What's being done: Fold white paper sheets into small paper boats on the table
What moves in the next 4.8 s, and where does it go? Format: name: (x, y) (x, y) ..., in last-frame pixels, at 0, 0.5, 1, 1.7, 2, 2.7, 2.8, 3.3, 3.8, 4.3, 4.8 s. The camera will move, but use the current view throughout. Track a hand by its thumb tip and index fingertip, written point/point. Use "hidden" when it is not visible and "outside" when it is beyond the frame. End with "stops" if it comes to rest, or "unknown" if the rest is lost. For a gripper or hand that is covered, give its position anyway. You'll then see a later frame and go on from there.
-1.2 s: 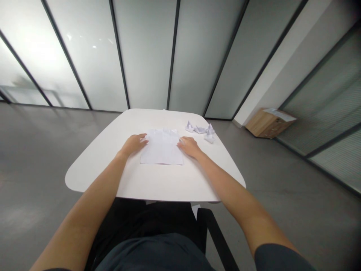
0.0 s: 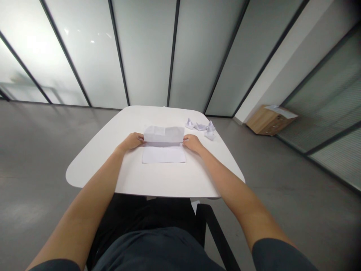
left hand: (144, 142)/(147, 141) (149, 145)/(149, 144) (152, 146)/(153, 137) (151, 144)/(151, 131) (151, 144)/(148, 127) (152, 146)/(158, 140) (154, 147)/(158, 144) (158, 147)/(158, 147) (163, 149)/(162, 148) (163, 149)/(160, 149) (162, 148)/(162, 146)
right hand: (184, 142)/(180, 141) (178, 144)/(178, 142) (175, 145)/(170, 141) (164, 152)/(163, 143) (165, 151)/(164, 143) unknown

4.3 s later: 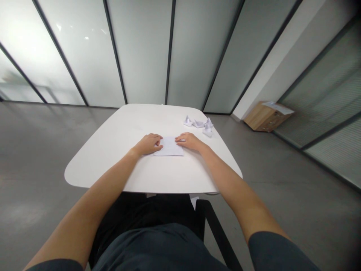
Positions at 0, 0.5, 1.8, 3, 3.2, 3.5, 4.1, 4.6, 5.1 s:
left hand: (162, 147)/(158, 147) (160, 146)/(161, 144) (161, 146)/(158, 145) (163, 145)/(163, 142) (162, 145)/(163, 142) (162, 145)/(161, 143) (161, 153)/(161, 144) (156, 151)/(156, 146) (154, 143)/(152, 144)
right hand: (177, 143)/(174, 142) (175, 141)/(175, 131) (176, 146)/(167, 145) (175, 144)/(172, 145) (175, 145)/(171, 147) (171, 148)/(167, 146) (167, 153)/(166, 144) (170, 151)/(167, 145) (169, 144)/(168, 143)

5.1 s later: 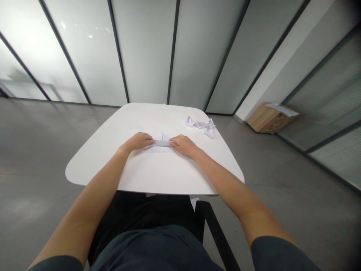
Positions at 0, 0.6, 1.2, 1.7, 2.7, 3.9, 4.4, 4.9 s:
left hand: (155, 142)/(153, 144) (151, 143)/(152, 140) (154, 144)/(156, 144) (157, 144)/(154, 143) (152, 142)/(155, 135) (151, 144)/(159, 142) (155, 145)/(160, 142) (152, 143)/(153, 142)

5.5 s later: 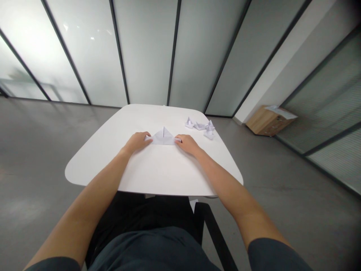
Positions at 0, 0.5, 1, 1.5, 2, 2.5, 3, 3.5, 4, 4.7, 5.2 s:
left hand: (151, 140)/(150, 138) (151, 141)/(155, 137) (157, 143)/(161, 143) (152, 142)/(155, 141) (159, 144)/(161, 135) (159, 139)/(160, 136) (157, 137)/(162, 132) (153, 138)/(156, 137) (151, 139)/(154, 141) (155, 142)/(157, 142) (162, 147)/(161, 144)
right hand: (176, 141)/(174, 140) (177, 142)/(172, 138) (170, 143)/(165, 144) (177, 143)/(173, 143) (173, 143)/(174, 143) (174, 140)/(175, 135) (173, 140)/(175, 136) (175, 142)/(171, 138) (175, 143)/(171, 143) (173, 142)/(170, 139) (166, 146)/(163, 141)

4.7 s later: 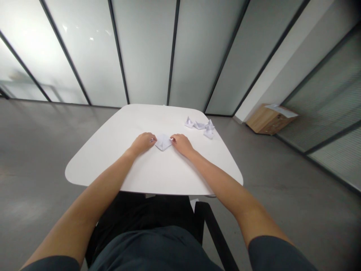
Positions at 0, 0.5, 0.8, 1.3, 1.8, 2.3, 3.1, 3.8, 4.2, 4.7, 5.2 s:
left hand: (154, 142)/(156, 142) (162, 147)/(161, 143) (162, 147)/(163, 143) (162, 149)/(164, 143) (163, 145)/(161, 141) (161, 139)/(162, 141) (158, 146)/(160, 146) (159, 147)/(160, 146) (159, 144)/(160, 144) (161, 140)/(164, 139) (160, 139)/(162, 138)
right hand: (173, 141)/(170, 139) (165, 146)/(163, 141) (166, 146)/(163, 142) (173, 145)/(168, 142) (167, 146)/(166, 142) (166, 146)/(165, 141) (173, 144)/(168, 144) (166, 152)/(165, 147) (169, 143)/(167, 144) (171, 137)/(169, 136) (171, 137)/(169, 132)

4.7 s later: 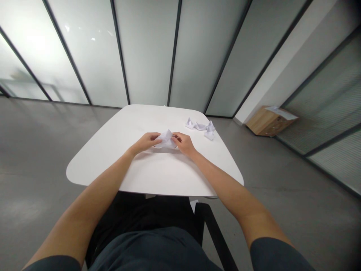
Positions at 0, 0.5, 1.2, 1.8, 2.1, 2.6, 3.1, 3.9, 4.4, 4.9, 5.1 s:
white paper sheet: (166, 140) (165, 142) (163, 150) (164, 149) (165, 149) (164, 150) (163, 150) (162, 148) (161, 144) stops
left hand: (162, 141)/(165, 139) (161, 140)/(163, 138) (158, 145)/(159, 143) (158, 145)/(162, 141) (158, 145)/(165, 142) (159, 145)/(164, 144) (158, 145)/(161, 143) (156, 148)/(158, 142) (154, 142)/(155, 139) stops
right hand: (172, 138)/(170, 136) (172, 138)/(170, 133) (166, 147)/(167, 143) (169, 142)/(167, 140) (169, 142)/(166, 141) (167, 145)/(165, 144) (170, 146)/(165, 145) (169, 147)/(165, 146) (170, 143)/(165, 142) (171, 143)/(169, 143) (172, 143)/(169, 140)

